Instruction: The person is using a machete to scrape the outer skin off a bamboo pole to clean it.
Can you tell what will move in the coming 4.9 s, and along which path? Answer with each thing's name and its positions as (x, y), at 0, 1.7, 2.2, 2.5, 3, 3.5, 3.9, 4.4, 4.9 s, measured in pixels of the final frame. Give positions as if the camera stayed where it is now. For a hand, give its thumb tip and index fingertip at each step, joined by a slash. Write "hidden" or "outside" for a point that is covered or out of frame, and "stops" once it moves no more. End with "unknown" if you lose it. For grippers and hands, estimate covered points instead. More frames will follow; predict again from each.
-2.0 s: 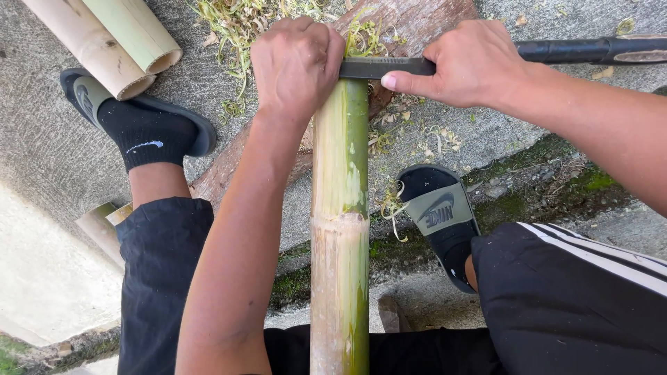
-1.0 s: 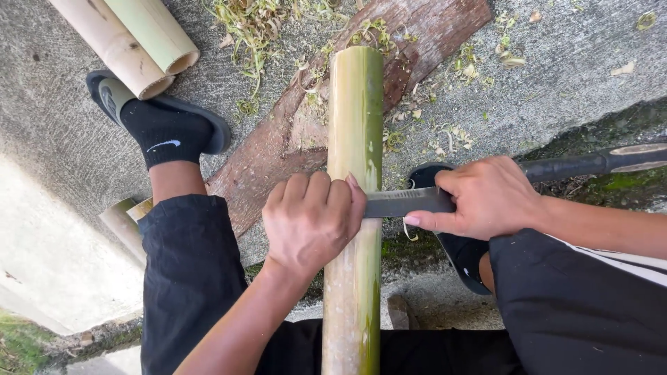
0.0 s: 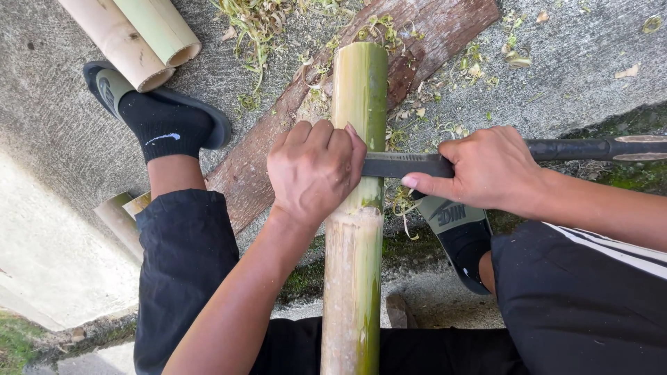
machete with black handle: (429, 166) (433, 37) (431, 210) (435, 210) (434, 211) (430, 208) (426, 194) (426, 183) (426, 180)
right hand: (411, 186)/(466, 182) (409, 59)/(460, 57) (419, 236)/(451, 210) (418, 235)/(457, 212) (417, 237)/(456, 216) (414, 232)/(455, 213) (409, 215)/(460, 210) (409, 203)/(460, 195) (409, 201)/(461, 196)

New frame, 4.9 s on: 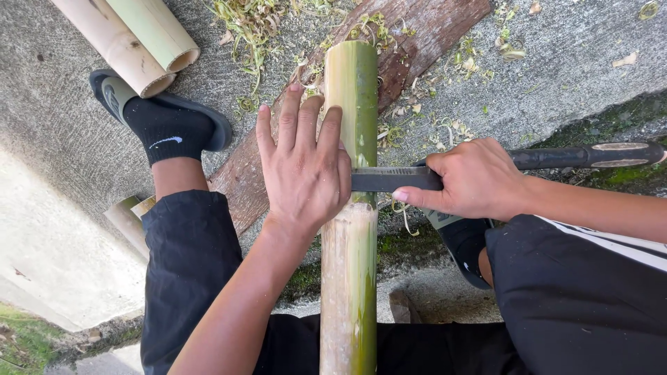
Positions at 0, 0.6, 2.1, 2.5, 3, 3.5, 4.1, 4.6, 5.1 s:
machete with black handle: (419, 178) (417, 174) (416, 105) (415, 88) (411, 60) (409, 37) (420, 191) (415, 168) (417, 132)
left hand: (338, 151)/(333, 107) (333, 145)/(321, 105) (327, 75)/(313, 62) (326, 59)/(312, 47) (318, 32)/(303, 1) (318, 10)/(310, 19) (332, 163)/(314, 123) (328, 130)/(302, 96) (322, 95)/(298, 68)
right hand: (403, 200)/(457, 193) (402, 195)/(457, 189) (397, 129)/(456, 120) (397, 111)/(453, 100) (391, 81)/(452, 73) (386, 57)/(444, 54) (409, 213)/(457, 201) (402, 187)/(455, 184) (402, 155)/(460, 150)

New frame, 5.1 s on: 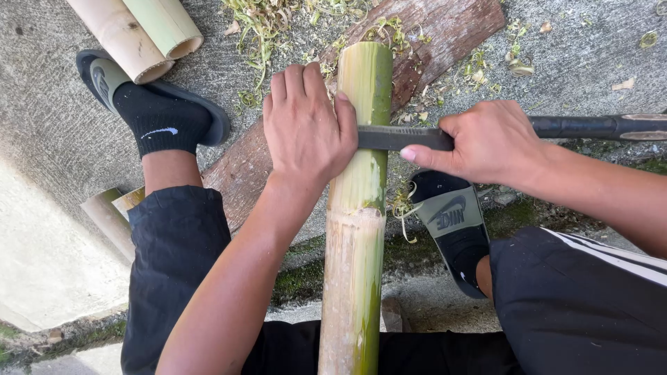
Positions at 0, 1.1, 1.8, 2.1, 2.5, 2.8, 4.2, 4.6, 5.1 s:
machete with black handle: (429, 139) (430, 39) (429, 188) (433, 148) (432, 69) (429, 49) (427, 215) stops
left hand: (338, 95)/(315, 66) (339, 0)/(329, 21) (338, 154)/(304, 113) (341, 107)/(312, 73) (343, 26)/(316, 3) (344, 4)/outside (351, 184)/(318, 135) (350, 182)/(319, 133) (349, 179)/(321, 130)
right hand: (412, 160)/(467, 159) (410, 55)/(463, 63) (412, 211)/(463, 202) (417, 169)/(474, 168) (414, 89)/(475, 90) (408, 68)/(465, 70) (410, 240)/(446, 217) stops

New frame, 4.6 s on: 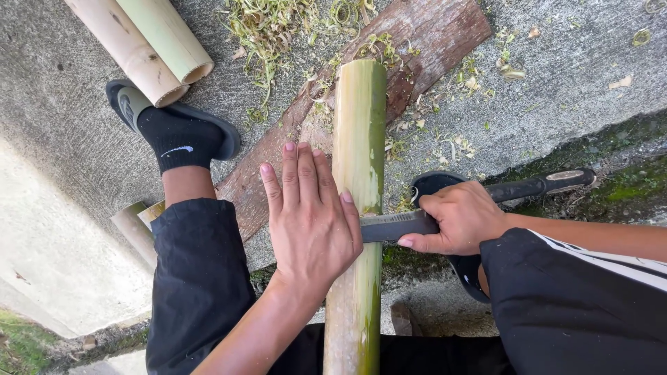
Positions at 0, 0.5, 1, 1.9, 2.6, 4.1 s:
machete with black handle: (417, 222) (417, 220) (418, 216) (421, 219) (419, 217) (418, 162)
left hand: (343, 195)/(312, 149) (342, 192)/(314, 147) (341, 193)/(314, 151) (343, 189)/(309, 145) (342, 184)/(313, 142) (330, 126)/(304, 89)
right hand: (406, 246)/(441, 222) (405, 244)/(441, 220) (403, 241)/(444, 215) (409, 240)/(446, 225) (406, 238)/(446, 223) (402, 182)/(455, 175)

